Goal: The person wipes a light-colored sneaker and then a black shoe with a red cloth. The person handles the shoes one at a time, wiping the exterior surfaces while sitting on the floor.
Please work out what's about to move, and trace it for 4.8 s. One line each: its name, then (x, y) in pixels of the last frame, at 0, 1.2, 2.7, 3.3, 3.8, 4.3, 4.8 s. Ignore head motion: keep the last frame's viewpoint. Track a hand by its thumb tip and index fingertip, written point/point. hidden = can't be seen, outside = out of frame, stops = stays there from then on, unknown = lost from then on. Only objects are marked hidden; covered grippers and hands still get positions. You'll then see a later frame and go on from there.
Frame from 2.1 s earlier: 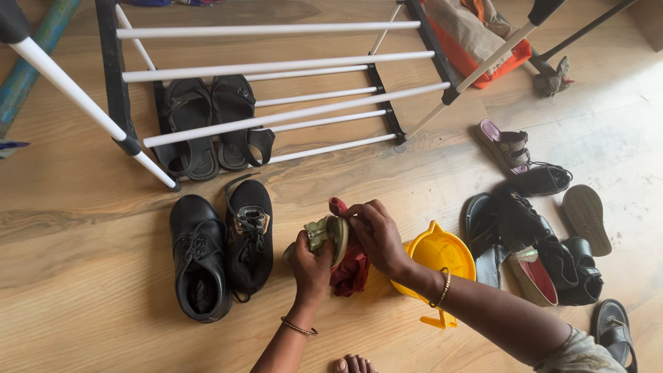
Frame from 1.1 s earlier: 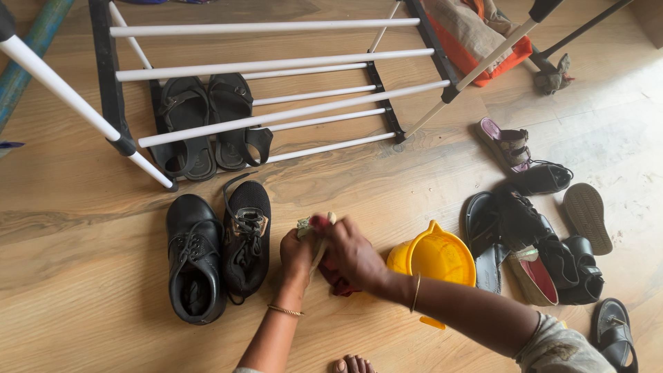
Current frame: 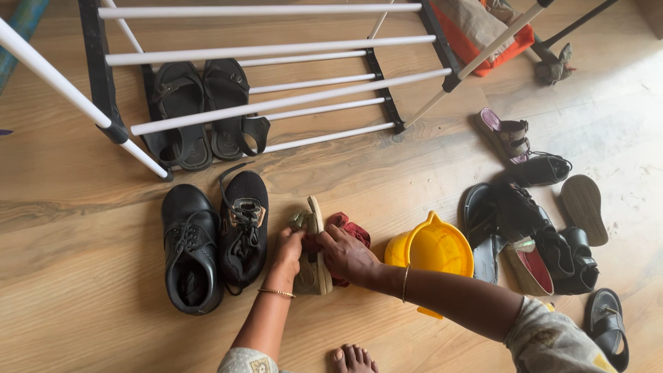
light green sandal: (313, 247) (313, 232) (327, 238) (327, 245) (324, 242) (327, 245) (318, 236)
red cloth: (348, 236) (348, 246) (352, 241) hidden hidden (354, 260) (346, 277)
left hand: (305, 227)/(309, 228) (327, 246)/(300, 225) (307, 215)/(331, 223) (307, 220)/(329, 226) (302, 217)/(329, 223) (307, 216)/(332, 221) (293, 212)/(319, 216)
right hand: (325, 258)/(316, 241) (333, 293)/(326, 284) (322, 274)/(309, 263) (335, 264)/(322, 250) (323, 247)/(319, 243) (337, 239)/(328, 231) (329, 255)/(328, 245)

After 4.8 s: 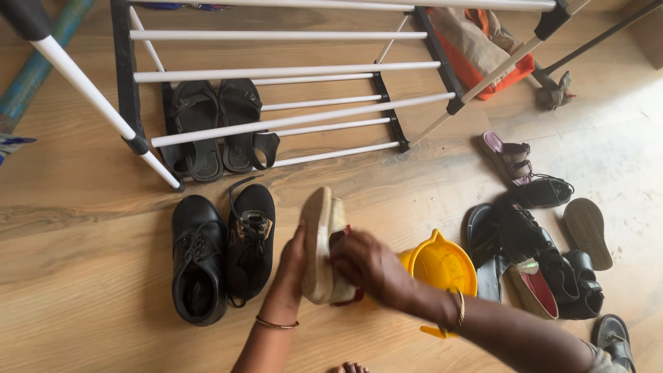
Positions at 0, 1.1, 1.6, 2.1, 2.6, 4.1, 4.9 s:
light green sandal: (324, 247) (323, 249) (325, 249) (321, 240) (326, 236) (314, 257) (309, 239)
red cloth: (352, 285) (355, 251) (361, 255) (339, 260) (350, 239) (343, 250) (342, 252)
left hand: (300, 222)/(325, 227) (302, 227)/(327, 228) (304, 226)/(333, 218) (300, 230)/(333, 223) (323, 230)/(335, 232) (310, 253)/(284, 230) (299, 238)/(319, 230)
right hand: (336, 264)/(335, 254) (331, 305)/(331, 300) (333, 316)/(316, 302) (325, 244)/(332, 241) (332, 282)/(330, 273) (342, 209)/(339, 209) (339, 214)/(326, 202)

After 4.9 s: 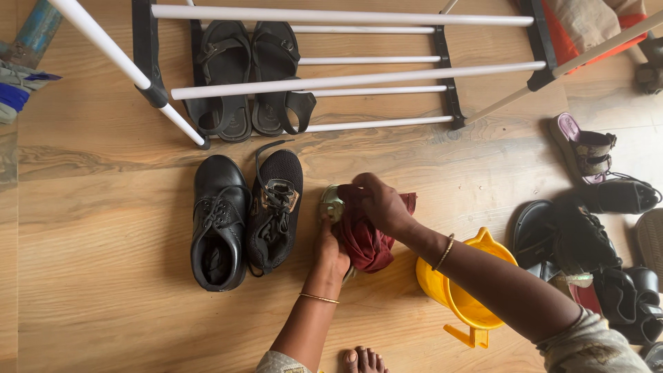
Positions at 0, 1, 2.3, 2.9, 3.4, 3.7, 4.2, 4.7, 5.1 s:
light green sandal: (334, 216) (345, 204) (342, 225) (333, 221) (339, 219) (341, 219) (352, 231) (342, 228) (342, 205)
red cloth: (368, 238) (387, 223) (386, 238) (390, 246) (402, 233) (393, 234) (392, 252) (385, 253) (385, 253)
left hand: (323, 214)/(345, 207) (338, 220)/(344, 210) (342, 224)/(344, 214) (321, 224)/(334, 214) (318, 221)/(337, 219) (317, 223)/(334, 212) (357, 231)/(349, 224) (320, 242)/(319, 234) (340, 223)/(335, 219)
right hand: (370, 196)/(356, 181) (336, 226)/(322, 222) (356, 208)/(348, 201) (347, 220)/(334, 202) (353, 254)/(348, 249) (328, 236)/(318, 212) (385, 229)/(368, 222) (385, 217)/(367, 208) (405, 218)/(391, 200)

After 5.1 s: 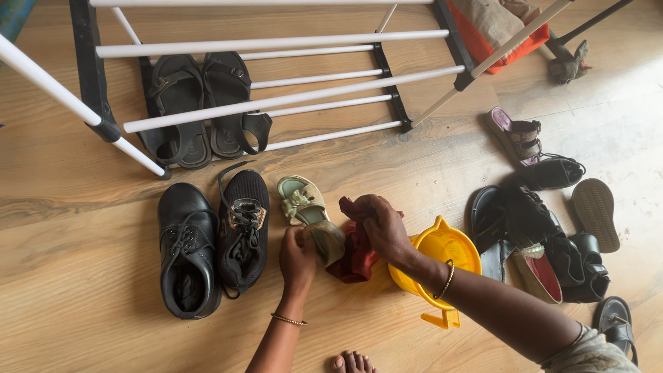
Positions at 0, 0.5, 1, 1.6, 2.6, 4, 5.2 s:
light green sandal: (311, 216) (307, 206) (319, 215) (318, 213) (314, 220) (315, 220) (317, 234)
red cloth: (355, 255) (368, 236) (370, 233) (366, 234) (367, 237) (372, 249) (363, 257)
left hand: (310, 233)/(305, 229) (312, 226)/(312, 211) (315, 228)/(317, 215) (315, 230)/(322, 218) (306, 233)/(309, 213) (311, 230)/(314, 216) (333, 247)/(325, 230)
right hand: (370, 219)/(355, 204) (332, 260)/(319, 226) (337, 269)/(324, 251) (343, 286)/(328, 277) (343, 270)/(337, 240) (333, 244)/(325, 222) (334, 217)/(321, 215)

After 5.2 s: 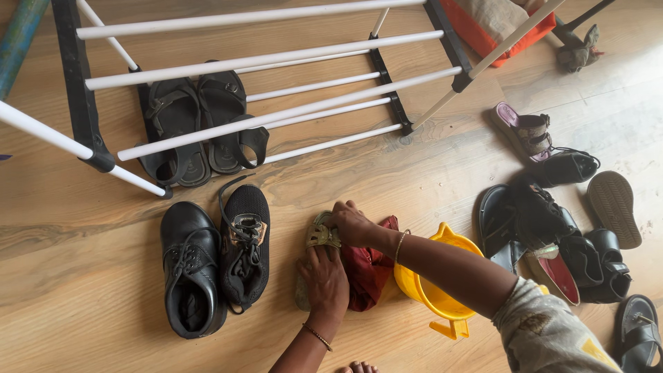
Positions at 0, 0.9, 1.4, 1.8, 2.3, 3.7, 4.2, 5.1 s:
light green sandal: (319, 249) (322, 253) (319, 251) (321, 251) (297, 242) (299, 253) stops
black leather lace-up shoe: (193, 269) (193, 269) (193, 269) (193, 269) (193, 269) (190, 273) (213, 257) (355, 160)
black knit sneaker: (245, 247) (245, 247) (245, 247) (245, 247) (245, 247) (245, 247) (245, 247) (241, 233)
left hand: (336, 261)/(327, 244) (337, 269)/(328, 247) (336, 267)/(329, 249) (336, 266)/(329, 252) (311, 252)/(300, 242) (177, 300)/(158, 298) (198, 296)/(193, 312) (267, 266)/(228, 240)
right hand: (338, 229)/(325, 227) (347, 234)/(336, 232) (344, 229)/(335, 220) (346, 229)/(332, 230) (354, 235)/(350, 235) (299, 311)/(300, 297) (278, 324)/(285, 248) (365, 194)/(376, 161)

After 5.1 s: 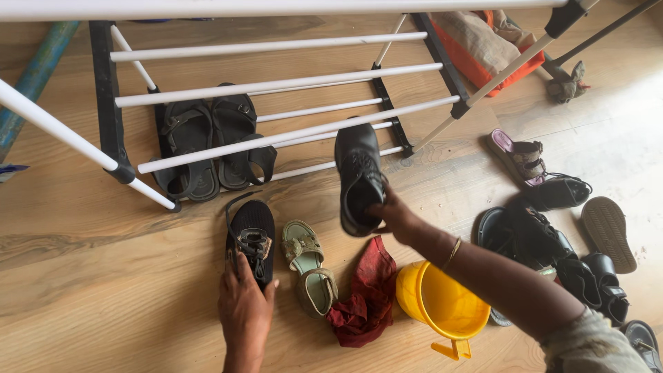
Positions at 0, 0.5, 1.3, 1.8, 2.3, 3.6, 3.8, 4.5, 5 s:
light green sandal: (310, 266) (310, 266) (299, 246) (301, 254) (269, 263) (237, 268) (242, 290) stops
red cloth: (366, 296) (366, 296) (366, 296) (366, 296) (366, 296) (366, 296) (366, 296) (368, 291) (341, 280)
black leather lace-up shoe: (359, 178) (338, 163) (332, 200) stops
black leather lace-up shoe: (556, 193) (556, 193) (556, 193) (556, 193) (565, 190) (288, 256) (280, 249) (286, 245) (294, 265)
black knit sneaker: (251, 247) (253, 247) (250, 261) (256, 258) (220, 269) (189, 284) stops
left hand: (274, 280)/(237, 253) (278, 284)/(243, 253) (355, 290)/(332, 244) (331, 286)/(315, 248) (301, 296)/(282, 254) (267, 286)/(266, 275) (298, 276)/(296, 267) (309, 236)/(310, 246) (307, 276)/(311, 264)
right hand: (369, 210)/(379, 179) (352, 189)/(358, 165) (371, 227)/(370, 208) (527, 211)/(540, 201) (542, 199)/(578, 185) (316, 316)/(311, 302) (315, 324)/(303, 306) (345, 345)/(338, 320) (334, 231)/(336, 217)

